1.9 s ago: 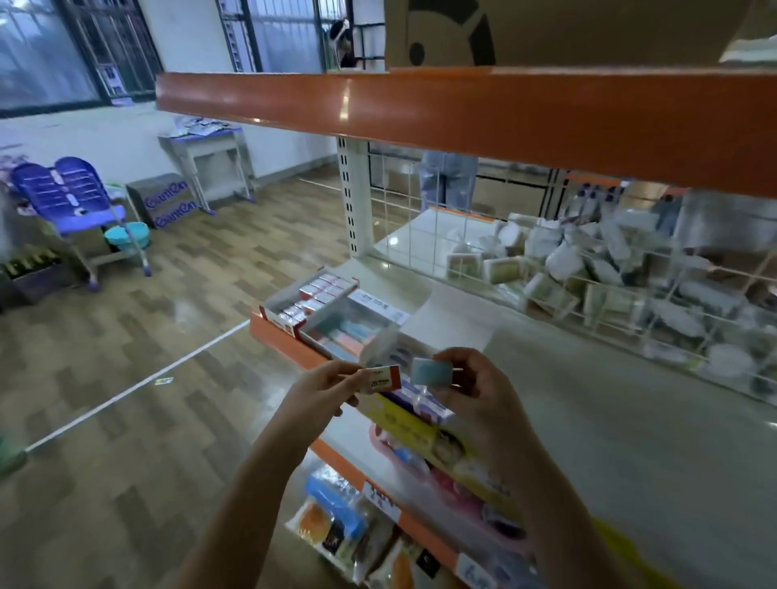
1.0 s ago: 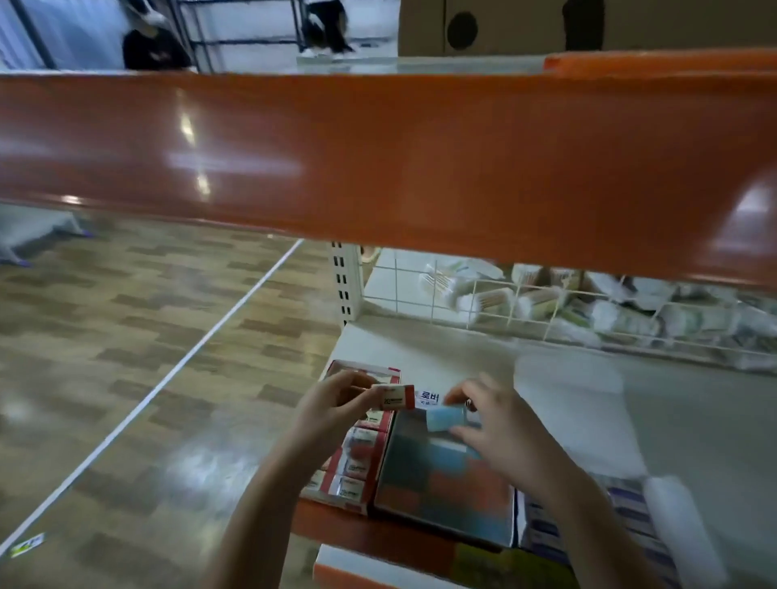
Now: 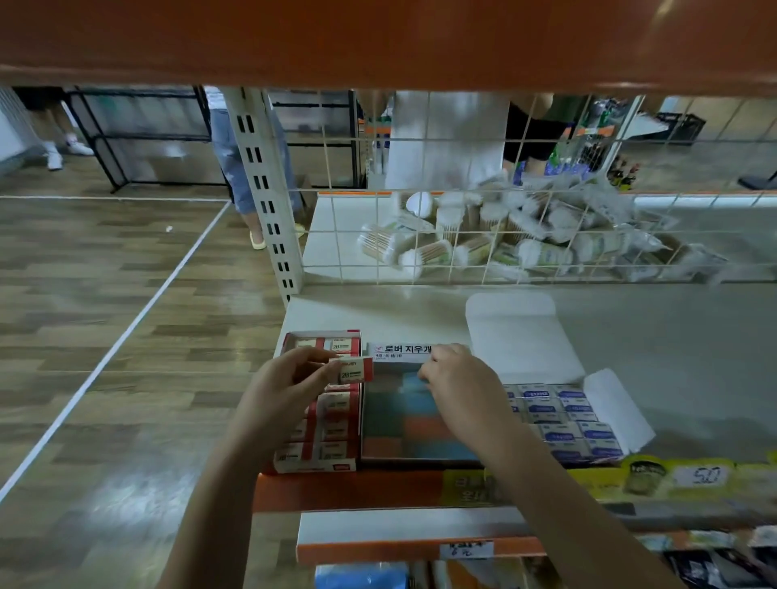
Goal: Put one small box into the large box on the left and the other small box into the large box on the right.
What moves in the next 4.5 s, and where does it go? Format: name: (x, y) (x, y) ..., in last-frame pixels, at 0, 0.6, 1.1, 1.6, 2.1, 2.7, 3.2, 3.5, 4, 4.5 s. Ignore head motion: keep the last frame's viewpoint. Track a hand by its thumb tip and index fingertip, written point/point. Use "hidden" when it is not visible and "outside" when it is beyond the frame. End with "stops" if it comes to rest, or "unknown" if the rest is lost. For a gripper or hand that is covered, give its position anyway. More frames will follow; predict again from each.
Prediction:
red and white small box: (351, 370) (301, 402) (294, 406) hidden hidden hidden hidden hidden hidden hidden
left hand: (339, 363)/(343, 362) (285, 390)/(291, 379) (293, 395)/(291, 383) (360, 371)/(365, 340) outside outside outside outside outside outside
right hand: (427, 373)/(416, 371) (373, 369)/(376, 367) (348, 390)/(358, 386) (390, 364)/(394, 352) outside/(767, 347) outside outside outside outside outside

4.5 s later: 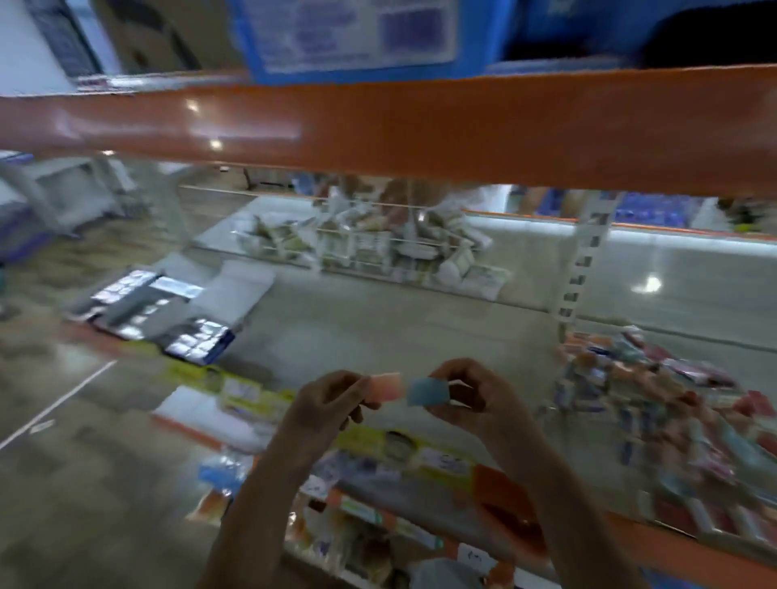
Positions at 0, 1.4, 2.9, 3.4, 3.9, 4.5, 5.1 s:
pink small box: (384, 387) (110, 276) (126, 279) stops
light blue small box: (427, 392) (136, 279) (151, 299) (148, 294) (145, 294) (147, 296) (153, 300)
left hand: (363, 380)/(372, 393) (101, 273)/(106, 274) (121, 271)/(129, 274) stops
right hand: (430, 413)/(436, 385) (135, 285)/(135, 270) (154, 297)/(161, 286) (147, 294)/(156, 280) (144, 294)/(154, 280) (147, 295)/(156, 292) (155, 297)/(163, 295)

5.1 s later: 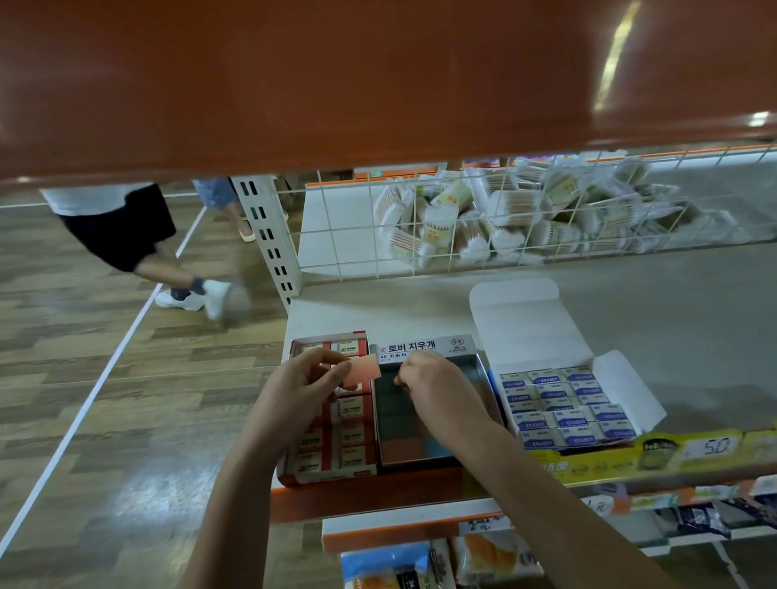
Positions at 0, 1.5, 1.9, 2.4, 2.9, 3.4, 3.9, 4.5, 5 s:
pink small box: (362, 369) (404, 376) hidden hidden hidden hidden hidden hidden hidden
left hand: (348, 360)/(353, 361) (414, 362)/(399, 350) (475, 321)/(465, 310) outside outside outside outside outside outside
right hand: (398, 377)/(390, 370) (427, 351)/(416, 345) (499, 317)/(501, 303) outside outside outside outside outside outside

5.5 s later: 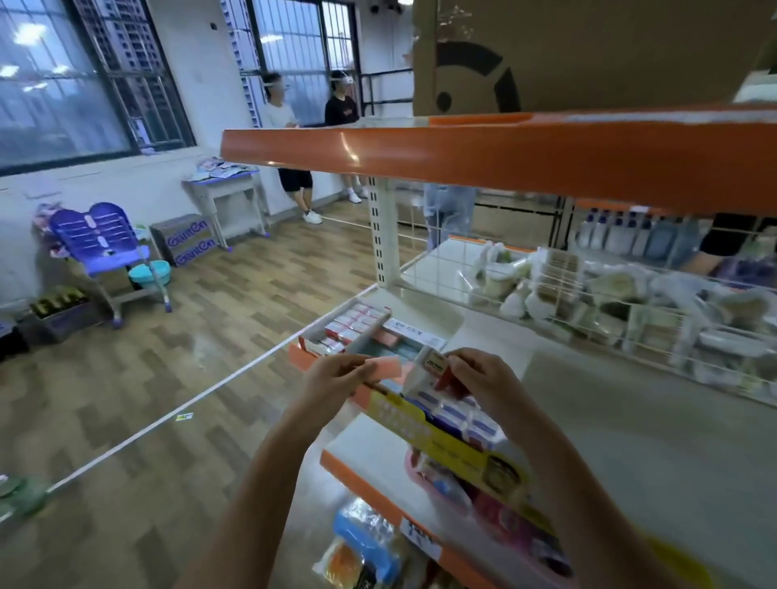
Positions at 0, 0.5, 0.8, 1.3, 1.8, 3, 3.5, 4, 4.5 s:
pink small box: (384, 368) (333, 307) (323, 293) (331, 292) (332, 299) (401, 342) (404, 346) (405, 347) hidden
red and white small box: (437, 367) (364, 320) (335, 320) (321, 327) (329, 322) hidden hidden hidden hidden
left hand: (371, 363)/(379, 360) (324, 304)/(330, 303) (318, 289)/(322, 288) (326, 287)/(333, 287) (330, 295)/(333, 295) (405, 329)/(413, 326) (405, 338)/(420, 329) (406, 337)/(419, 328) (414, 341)/(426, 342)
right hand: (452, 363)/(438, 374) (368, 312)/(366, 317) (339, 308)/(339, 311) (330, 316)/(332, 316) (330, 319)/(336, 318) (423, 344)/(435, 339) (424, 348)/(437, 339) (428, 350)/(441, 341) (423, 344)/(436, 340)

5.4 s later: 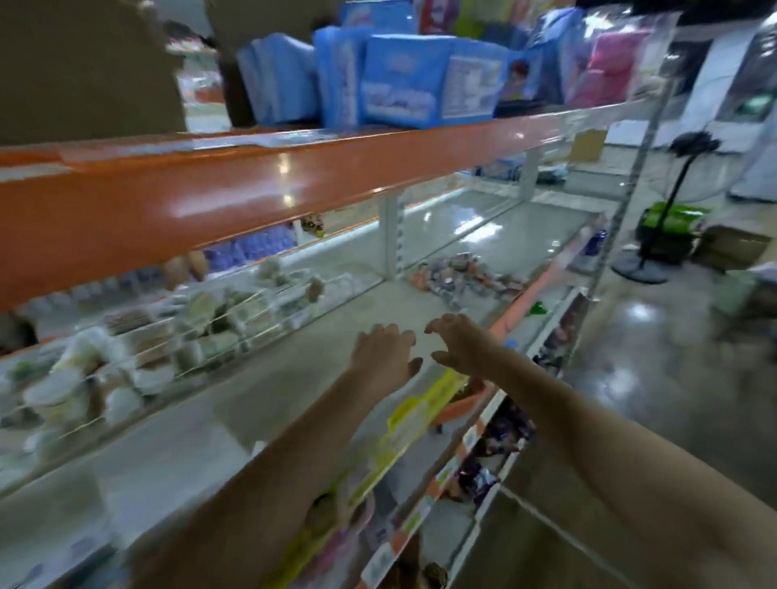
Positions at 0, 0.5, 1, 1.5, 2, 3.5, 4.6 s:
light blue small box: hidden hidden hidden (493, 256) (480, 270) outside outside
red and white small box: hidden hidden (517, 280) (516, 265) (500, 262) outside outside
left hand: (421, 355)/(411, 337) (497, 295)/(488, 288) (493, 265)/(484, 254) (494, 259)/(490, 258) (478, 276)/(473, 264) outside outside
right hand: (429, 350)/(424, 323) (520, 303)/(513, 287) (530, 277)/(517, 274) (521, 268)/(510, 264) (504, 262)/(499, 266) outside outside

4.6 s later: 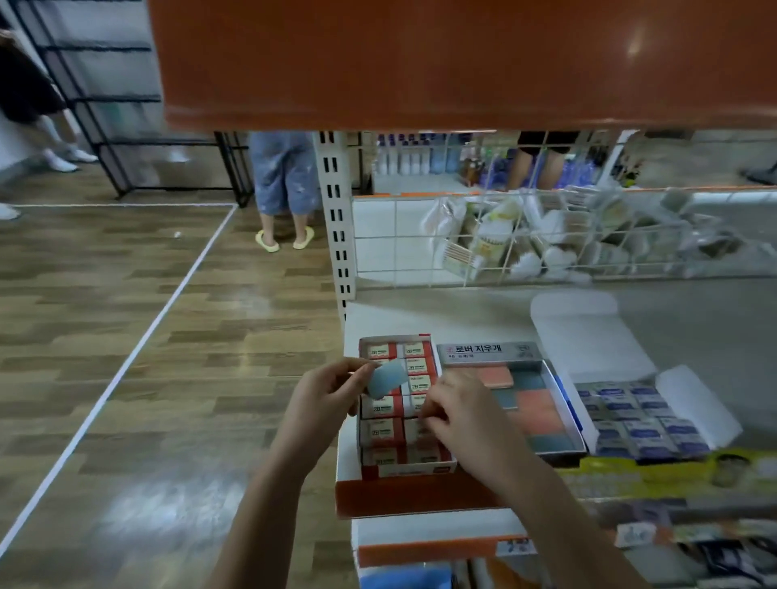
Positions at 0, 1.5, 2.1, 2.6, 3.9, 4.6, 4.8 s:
light blue small box: (386, 378) (536, 371) (541, 374) (541, 373) hidden hidden hidden
left hand: (369, 366)/(383, 367) (527, 359)/(538, 349) (545, 369)/(535, 352) (535, 363)/(545, 347) outside outside outside
right hand: (414, 406)/(415, 401) (576, 389)/(573, 369) (577, 390)/(575, 373) (580, 390)/(579, 369) outside outside outside

